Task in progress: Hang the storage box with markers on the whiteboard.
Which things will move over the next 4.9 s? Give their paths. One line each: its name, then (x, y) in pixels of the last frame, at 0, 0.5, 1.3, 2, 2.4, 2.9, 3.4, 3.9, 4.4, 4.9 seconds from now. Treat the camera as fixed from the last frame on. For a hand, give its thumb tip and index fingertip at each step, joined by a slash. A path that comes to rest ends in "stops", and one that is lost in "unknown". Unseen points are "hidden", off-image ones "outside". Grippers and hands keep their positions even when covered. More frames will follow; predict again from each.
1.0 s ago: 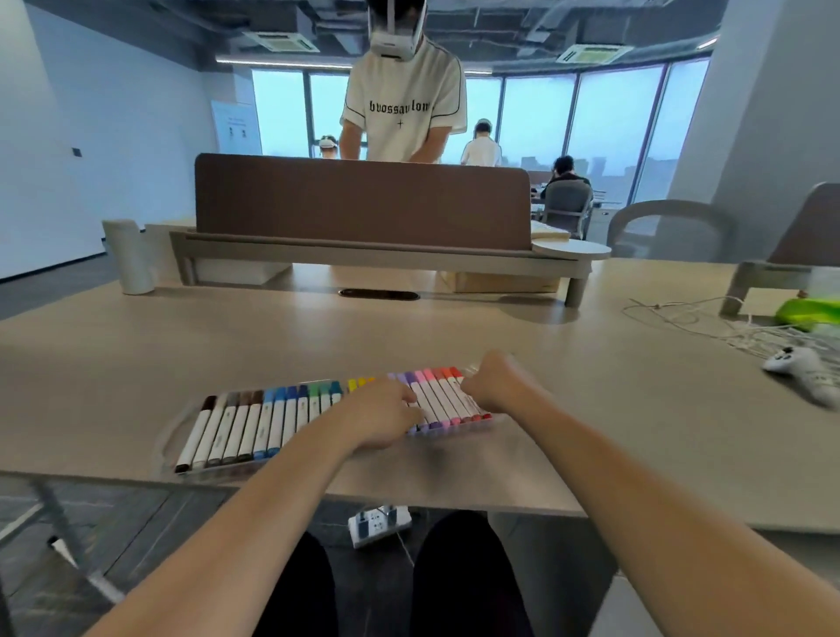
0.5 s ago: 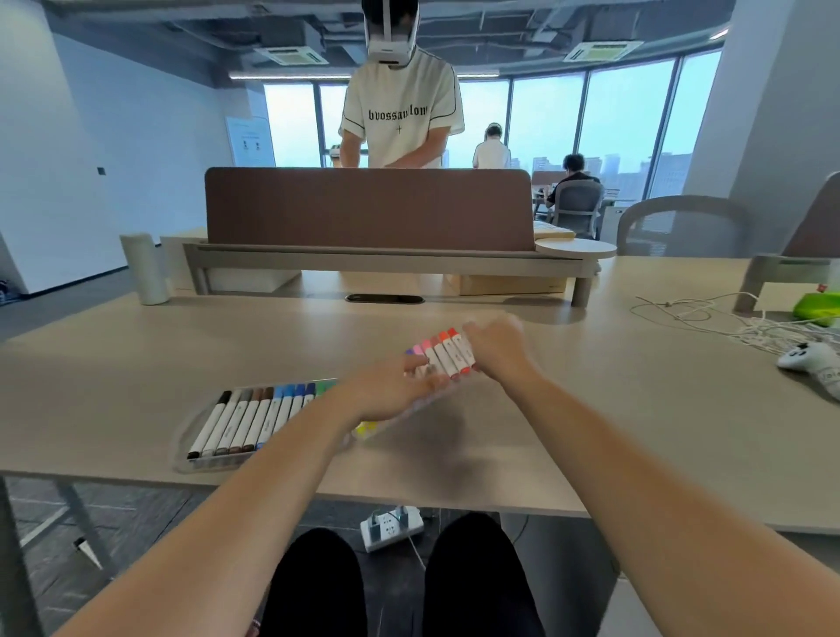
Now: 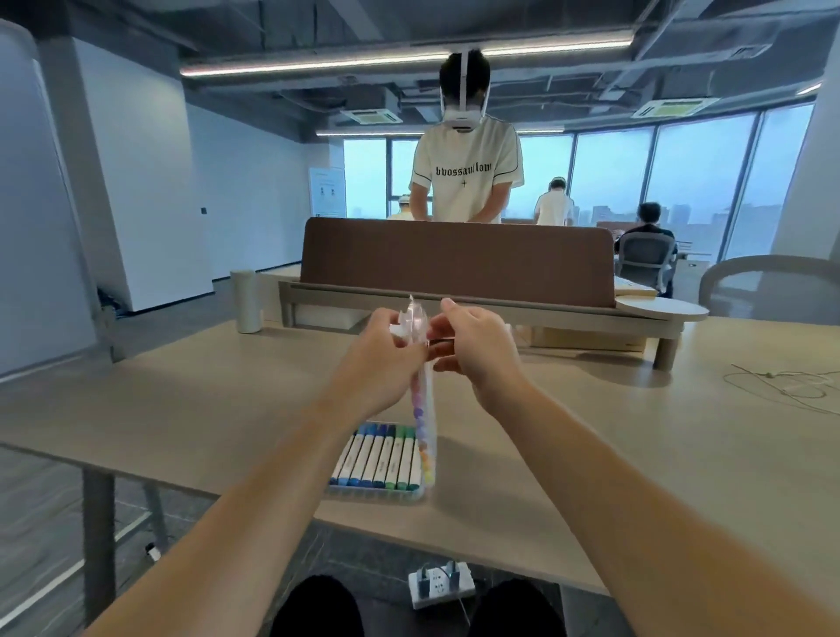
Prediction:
clear plastic marker box: (407, 433) (346, 450) (336, 459) (267, 393) (269, 393) (267, 397) (260, 408) (9, 358) outside outside
left hand: (430, 336)/(413, 319) (282, 399)/(279, 429) (271, 415)/(259, 433) (248, 304)/(230, 310) (219, 308)/(239, 327) (221, 328)/(224, 336) (184, 315)/(223, 347) outside outside outside
right hand: (445, 301)/(430, 328) (329, 385)/(339, 405) (298, 389)/(316, 398) (309, 312)/(303, 322) (313, 297)/(301, 323) (309, 318)/(300, 334) (272, 323)/(299, 327) (116, 289)/(116, 307) outside outside

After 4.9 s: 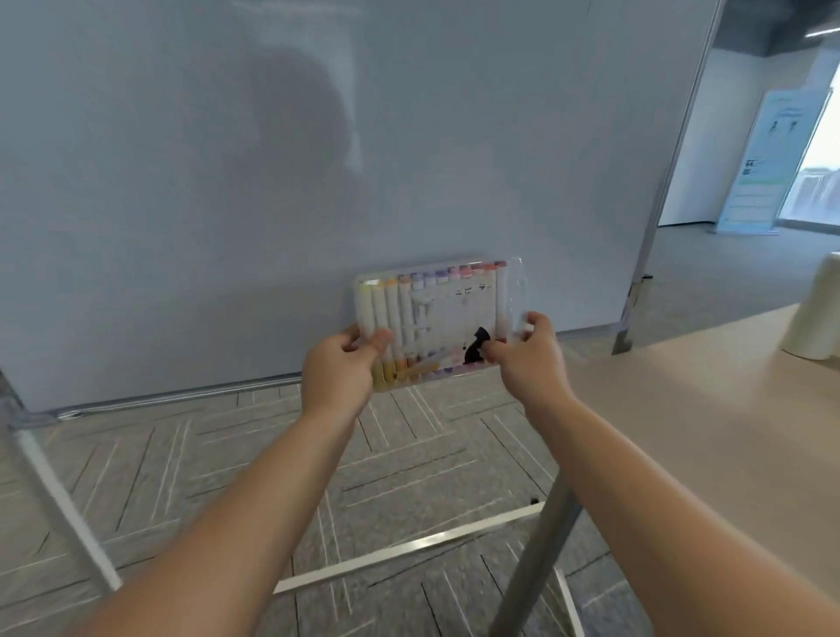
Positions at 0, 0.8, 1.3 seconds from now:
left hand: (385, 323)/(371, 321) (399, 328)/(396, 354) (397, 331)/(395, 353)

